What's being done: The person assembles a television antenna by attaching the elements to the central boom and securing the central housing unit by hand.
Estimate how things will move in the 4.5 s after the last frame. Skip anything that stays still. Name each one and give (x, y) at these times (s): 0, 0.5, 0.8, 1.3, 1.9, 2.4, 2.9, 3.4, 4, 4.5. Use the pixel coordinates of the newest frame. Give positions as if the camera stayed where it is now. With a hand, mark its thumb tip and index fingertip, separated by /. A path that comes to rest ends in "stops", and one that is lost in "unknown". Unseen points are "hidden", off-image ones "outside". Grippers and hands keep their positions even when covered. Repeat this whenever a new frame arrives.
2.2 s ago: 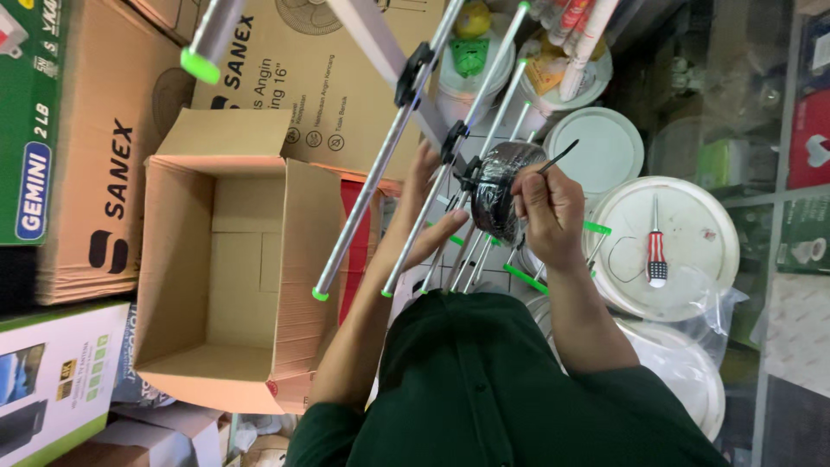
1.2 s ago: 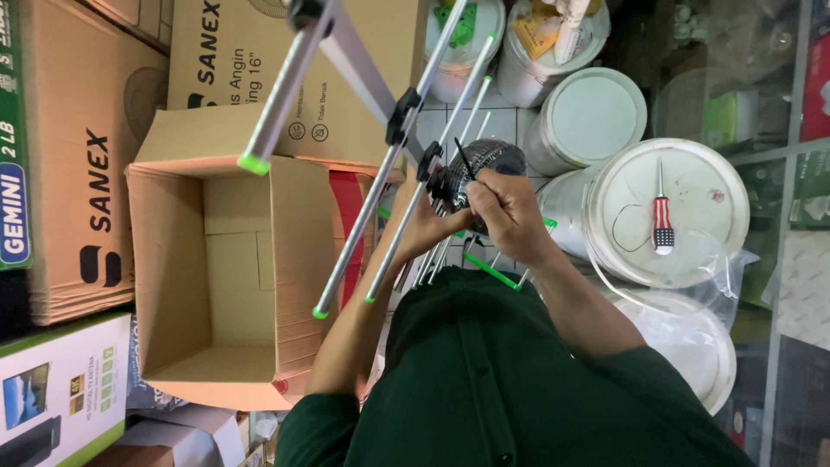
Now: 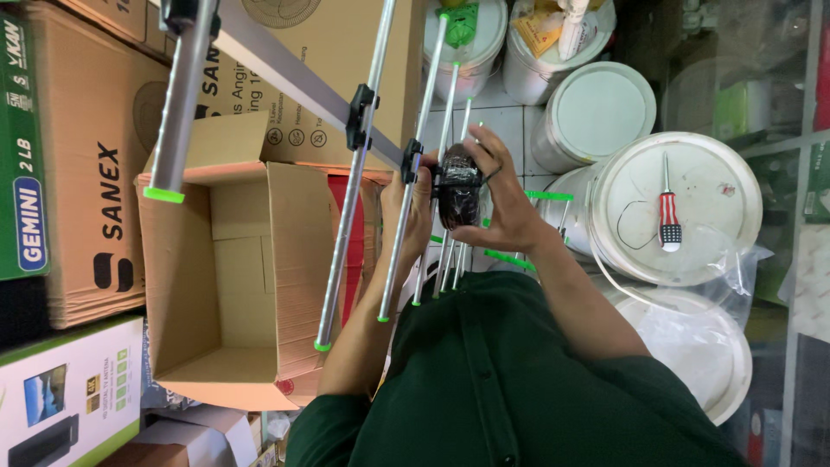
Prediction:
silver TV antenna with green tips: (410, 169) (413, 165) (447, 168) (445, 199) (444, 229) (446, 238) (455, 247) (446, 234) (450, 234) (452, 225)
wrapped black cable coil: (459, 187) (464, 183) (477, 152) (478, 170) (480, 196) (481, 207) (478, 207) (481, 205) stops
left hand: (425, 167)/(434, 160) (426, 165)/(432, 162) (460, 179)/(455, 165) (469, 212)/(457, 167) (473, 219)/(478, 179) (473, 231)/(486, 198) (474, 239)/(488, 207) (476, 222)/(479, 189) (485, 219)/(498, 176) (486, 211)/(500, 201)
right hand: (456, 224)/(469, 145) (476, 179)/(484, 177) (496, 147)/(504, 151) (492, 157)/(499, 158) (485, 185)/(490, 180) (486, 188)/(493, 193) (488, 193)/(498, 201) (487, 187)/(493, 185) (485, 194)/(487, 178) (496, 197)/(495, 196)

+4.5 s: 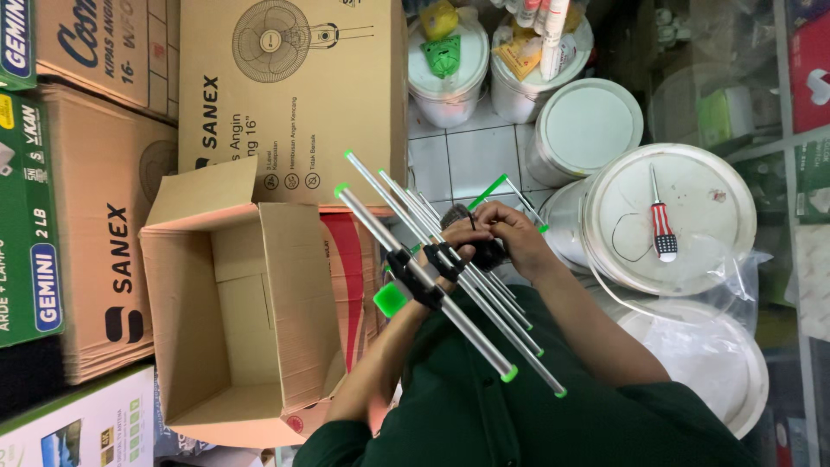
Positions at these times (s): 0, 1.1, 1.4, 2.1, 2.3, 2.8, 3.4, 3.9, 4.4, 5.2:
silver TV antenna with green tips: (445, 259) (437, 261) (437, 260) (406, 254) (410, 255) (415, 256) (436, 207) (476, 196) (507, 179) (536, 171)
wrapped black cable coil: (475, 236) (470, 236) (467, 235) (455, 234) (460, 238) (470, 239) (474, 200) (506, 197) (523, 151) (565, 77)
left hand: (474, 247)/(488, 235) (464, 241)/(472, 237) (461, 238)/(468, 235) (430, 228)/(438, 230) (437, 234)/(443, 234) (443, 233)/(448, 232) (444, 173)/(449, 173) (498, 173)/(501, 168) (451, 220)/(430, 186) (382, 121)/(438, 105)
right hand: (487, 228)/(486, 227) (486, 236)/(480, 233) (482, 235)/(475, 231) (465, 231)/(464, 225) (469, 238)/(467, 229) (475, 235)/(473, 231) (497, 272)/(481, 248) (461, 245)/(469, 216) (487, 205)/(489, 200) (521, 166)/(520, 165)

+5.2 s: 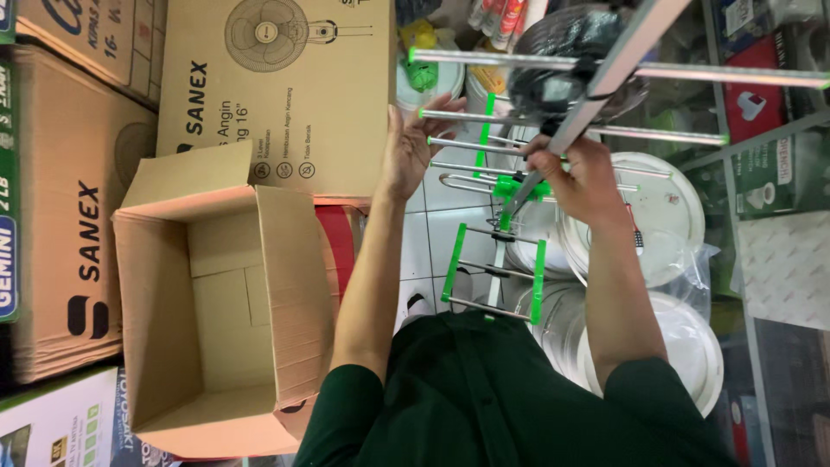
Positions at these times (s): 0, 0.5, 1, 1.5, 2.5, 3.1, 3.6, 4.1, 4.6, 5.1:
silver TV antenna with green tips: (547, 158) (530, 160) (497, 163) (493, 160) (459, 188) (461, 200) (467, 210) (470, 207) (495, 183) (494, 171)
wrapped black cable coil: (578, 67) (555, 63) (503, 96) (506, 127) hidden hidden hidden hidden hidden hidden
left hand: (392, 109)/(446, 97) (400, 190)/(432, 173) (471, 153)/(448, 119) (506, 70)/(468, 16) (435, 176)/(461, 172) (443, 189)/(467, 195) (447, 201)/(468, 202) (454, 197)/(476, 210) (478, 170)/(501, 174) (474, 160)/(494, 172)
right hand: (533, 153)/(531, 153) (528, 136)/(518, 152) (486, 168)/(489, 171) (477, 190)/(476, 189) (566, 143)/(561, 142) (533, 184)/(537, 177) (508, 206)/(508, 195) (511, 203)/(512, 186) (554, 171)/(565, 164) (555, 162)/(568, 148)

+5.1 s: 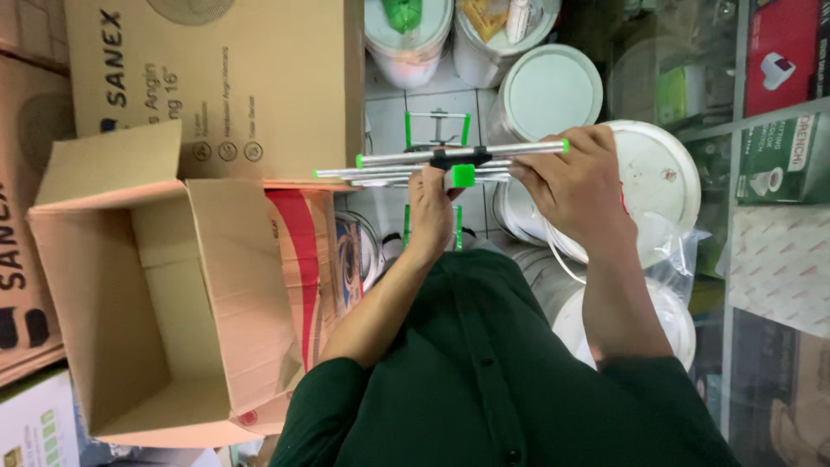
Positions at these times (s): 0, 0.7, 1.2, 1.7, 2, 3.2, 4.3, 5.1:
silver TV antenna with green tips: (446, 176) (426, 179) (415, 171) (414, 174) (417, 181) (443, 191) (447, 191) (444, 198)
left hand: (427, 160)/(451, 173) (402, 161)/(436, 165) (384, 150)/(421, 157) (383, 158)/(421, 162) (388, 163)/(426, 167) (436, 169)/(460, 183) (428, 169)/(466, 169) (432, 186)/(464, 179)
right hand: (509, 174)/(523, 160) (685, 156)/(607, 61) (654, 142)/(583, 95) (596, 138)/(538, 78) (655, 157)/(574, 62) (458, 209)/(465, 153) (469, 208)/(474, 160) (483, 188)/(489, 179)

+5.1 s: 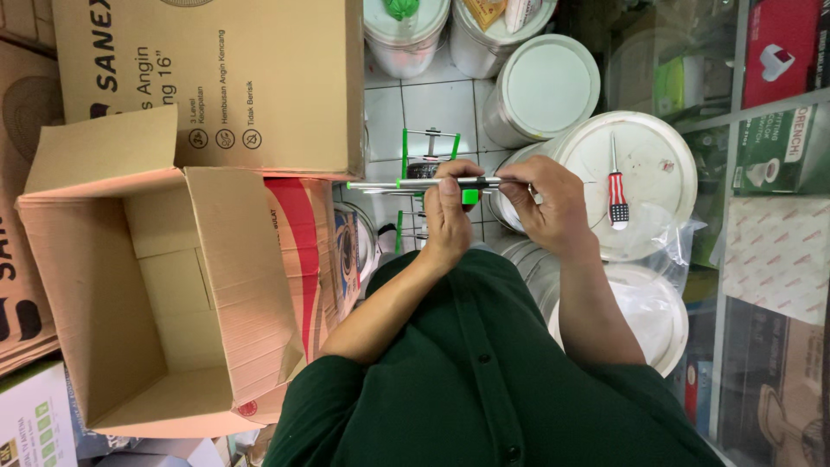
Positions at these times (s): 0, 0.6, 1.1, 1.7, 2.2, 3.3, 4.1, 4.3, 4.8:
silver TV antenna with green tips: (456, 192) (454, 189) (455, 192) (449, 189) (450, 190) (468, 180) (459, 177) (445, 177) (443, 178)
left hand: (445, 179)/(476, 172) (439, 176)/(471, 174) (437, 177)/(471, 177) (431, 175)/(467, 180) (434, 176)/(468, 180) (474, 177)/(483, 150) (473, 190)/(469, 165) (444, 187)/(456, 174) (431, 170)/(458, 174)
right hand: (497, 183)/(505, 174) (499, 188)/(510, 161) (610, 183)/(549, 112) (491, 182)/(493, 170) (492, 181)/(494, 170) (470, 188)/(469, 174) (460, 203)/(485, 179) (495, 179)/(493, 165) (491, 176)/(494, 167)

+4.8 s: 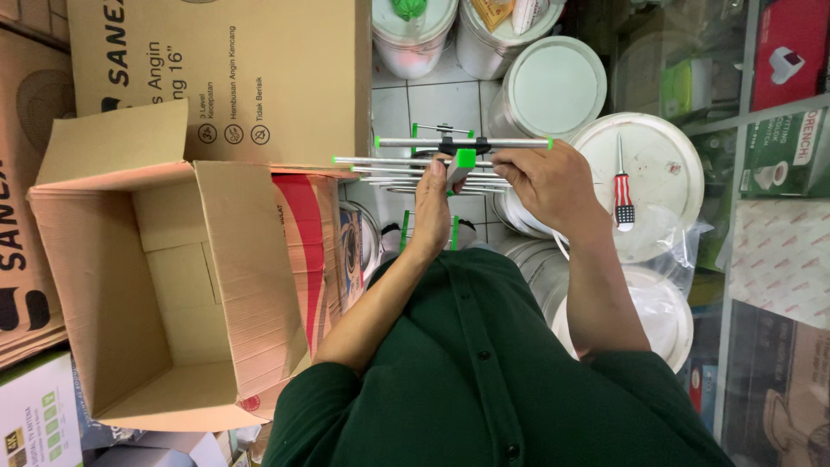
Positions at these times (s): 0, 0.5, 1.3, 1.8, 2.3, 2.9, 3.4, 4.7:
silver TV antenna with green tips: (447, 171) (447, 173) (429, 157) (426, 159) (429, 157) (448, 160) (455, 167) (446, 164)
left hand: (435, 163)/(462, 169) (434, 164)/(460, 172) (401, 136)/(433, 128) (395, 135)/(438, 130) (405, 138)/(444, 133) (436, 182)/(427, 161) (442, 168)/(462, 186) (435, 159)/(461, 174)
right hand: (495, 169)/(498, 161) (494, 171)/(497, 162) (523, 163)/(536, 128) (522, 149)/(520, 142) (514, 158)/(531, 133) (450, 181)/(467, 167) (483, 175)/(492, 169) (529, 162)/(524, 155)

